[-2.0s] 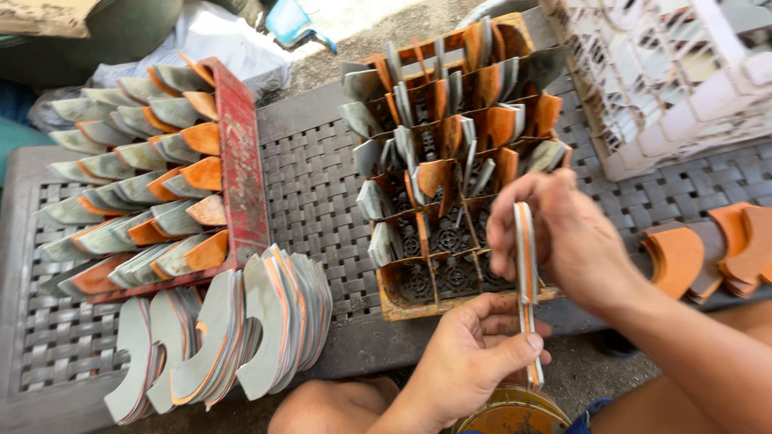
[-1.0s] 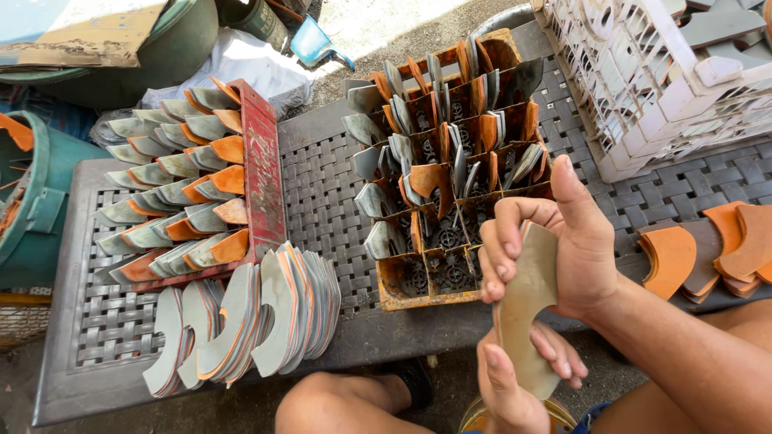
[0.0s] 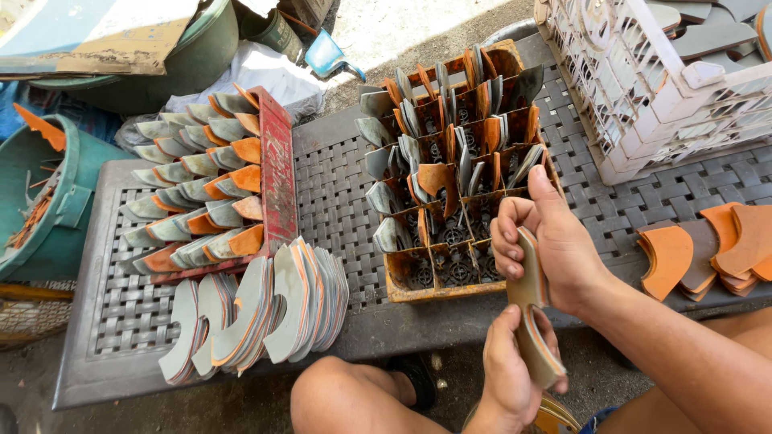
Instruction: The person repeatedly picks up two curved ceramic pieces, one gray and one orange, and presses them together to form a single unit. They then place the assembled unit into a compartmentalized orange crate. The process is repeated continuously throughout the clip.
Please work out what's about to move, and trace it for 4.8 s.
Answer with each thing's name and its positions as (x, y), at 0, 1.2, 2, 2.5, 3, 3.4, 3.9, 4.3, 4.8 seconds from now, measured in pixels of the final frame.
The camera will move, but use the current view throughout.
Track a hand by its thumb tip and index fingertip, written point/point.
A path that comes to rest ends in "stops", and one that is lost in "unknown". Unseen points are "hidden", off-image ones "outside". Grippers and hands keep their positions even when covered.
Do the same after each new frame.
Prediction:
curved gray ceramic piece: (390, 235) (390, 235) (390, 235) (396, 253) (430, 271) (409, 245) (393, 240) stops
curved orange ceramic piece: (438, 186) (438, 186) (438, 186) (438, 186) (438, 186) hidden hidden hidden (422, 244)
left hand: (508, 299)/(545, 317) (417, 274)/(441, 279) (367, 273)/(353, 240) (367, 267)/(364, 242) (380, 278)/(353, 234) (358, 271)/(329, 238) (355, 267)/(329, 240) (357, 267)/(334, 240) (360, 266)/(338, 239)
right hand: (549, 164)/(518, 236) (620, 174)/(617, 168) (400, 273)/(392, 216) (389, 268)/(380, 234) (427, 291)/(390, 237) (423, 269)/(409, 221) (422, 264)/(410, 241) (402, 271)/(390, 250) (405, 255)/(387, 221)

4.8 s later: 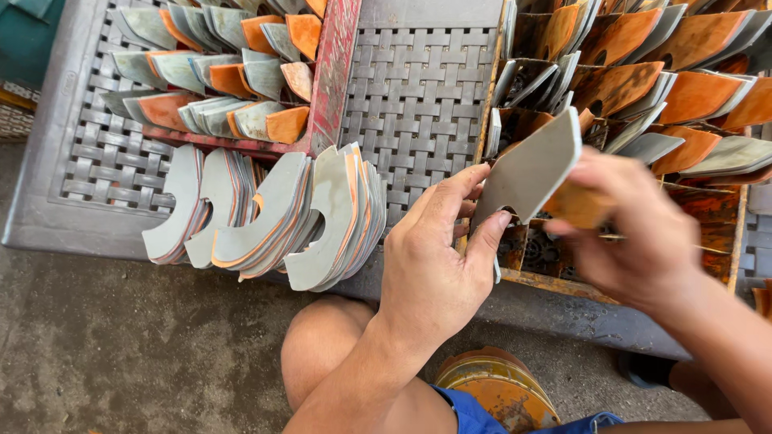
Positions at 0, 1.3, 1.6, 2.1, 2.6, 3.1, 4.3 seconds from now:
curved gray ceramic piece: (521, 181) (607, 255) (609, 264) (604, 269) (595, 269) (589, 265) (598, 256)
curved orange ceramic piece: (575, 206) (669, 257) (661, 268) (642, 263) (630, 270) (626, 261) (633, 250)
left hand: (505, 216)/(485, 166) (632, 296)/(622, 245) (638, 304)/(626, 256) (625, 296)/(615, 251) (612, 293)/(619, 293) (614, 295)/(616, 286) (613, 298)/(623, 280)
right hand: (553, 216)/(568, 163) (678, 258)/(650, 186) (664, 235)/(646, 186) (635, 280)/(645, 140) (632, 279)/(655, 149) (630, 276)/(649, 146) (628, 282)/(642, 143)

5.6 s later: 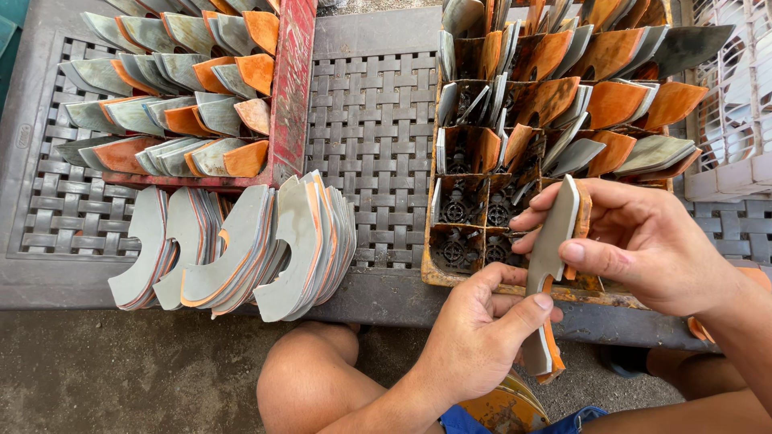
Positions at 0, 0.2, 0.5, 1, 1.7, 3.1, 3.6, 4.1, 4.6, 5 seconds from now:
curved gray ceramic piece: (545, 265) (539, 267) (534, 265) hidden hidden (559, 253) (542, 262) (537, 255) (542, 251) (543, 258)
curved orange ceramic piece: (568, 270) (560, 269) (553, 267) (567, 268) (573, 269) (594, 250) (566, 257) (556, 249) (560, 252) (581, 254)
left hand: (542, 299)/(542, 288) (539, 296)/(540, 288) (534, 290)/(538, 285) (530, 293)/(566, 297) (532, 305)/(570, 292) (555, 310)/(549, 275) (551, 312)/(542, 281) (542, 305)/(549, 272) (542, 303)/(558, 283) (544, 303)/(543, 281)
right hand: (566, 247)/(538, 207) (552, 253)/(530, 213) (541, 244)/(524, 208) (551, 219)/(561, 212) (569, 240)/(555, 193) (555, 283)/(607, 173) (546, 280)/(568, 183) (550, 283)/(557, 159) (547, 277)/(569, 156) (566, 277)/(538, 208)

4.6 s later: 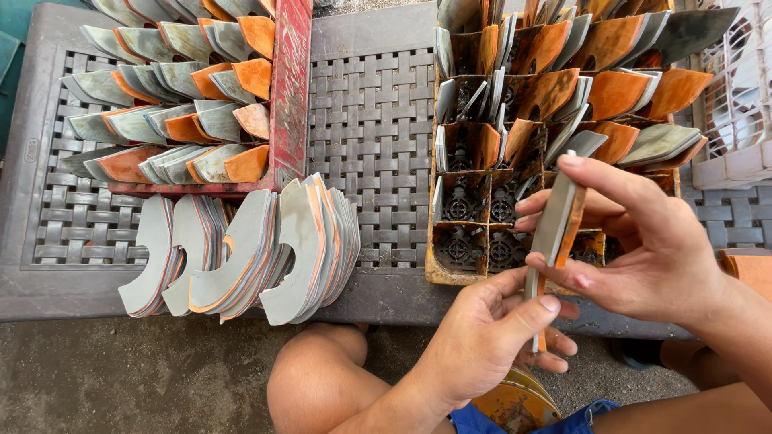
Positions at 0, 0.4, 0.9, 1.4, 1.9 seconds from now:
curved gray ceramic piece: (545, 247) (547, 253) (549, 253) (568, 218) (581, 218)
curved orange ceramic piece: (563, 247) (585, 248) (579, 238) (528, 219) (557, 214)
left hand: (548, 299)/(564, 279) (550, 299)/(549, 276) (550, 300)/(554, 275) (540, 283)/(542, 247) (550, 301)/(566, 254)
right hand: (551, 272)/(568, 151) (570, 272)/(540, 204) (569, 251)/(543, 208) (654, 174)/(581, 141) (627, 170)/(583, 133)

